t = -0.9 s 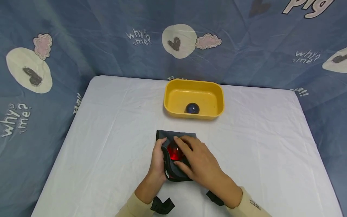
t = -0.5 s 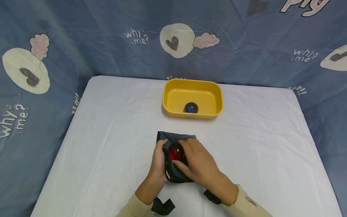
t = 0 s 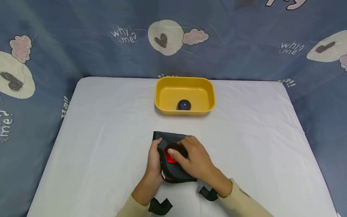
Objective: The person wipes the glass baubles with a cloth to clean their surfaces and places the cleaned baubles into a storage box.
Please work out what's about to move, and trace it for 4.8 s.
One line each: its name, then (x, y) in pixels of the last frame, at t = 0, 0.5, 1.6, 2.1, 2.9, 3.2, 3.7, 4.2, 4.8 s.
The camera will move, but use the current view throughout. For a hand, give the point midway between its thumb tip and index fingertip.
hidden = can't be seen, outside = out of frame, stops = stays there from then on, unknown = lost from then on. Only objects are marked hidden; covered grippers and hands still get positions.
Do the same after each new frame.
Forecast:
red glass ball: (173, 153) (189, 143) (202, 102) (197, 104) (195, 106) stops
dark gray folded cloth: (175, 165) (180, 160) (175, 157) (172, 157) (166, 156) (158, 151) (139, 146) (134, 143) (132, 142)
left hand: (162, 138) (165, 140) (158, 140) (155, 141) (150, 140) (140, 136) (122, 130) (119, 127) (117, 125)
right hand: (168, 148) (186, 139) (196, 102) (191, 106) (190, 110) (189, 108) (192, 102) (205, 108) (211, 126)

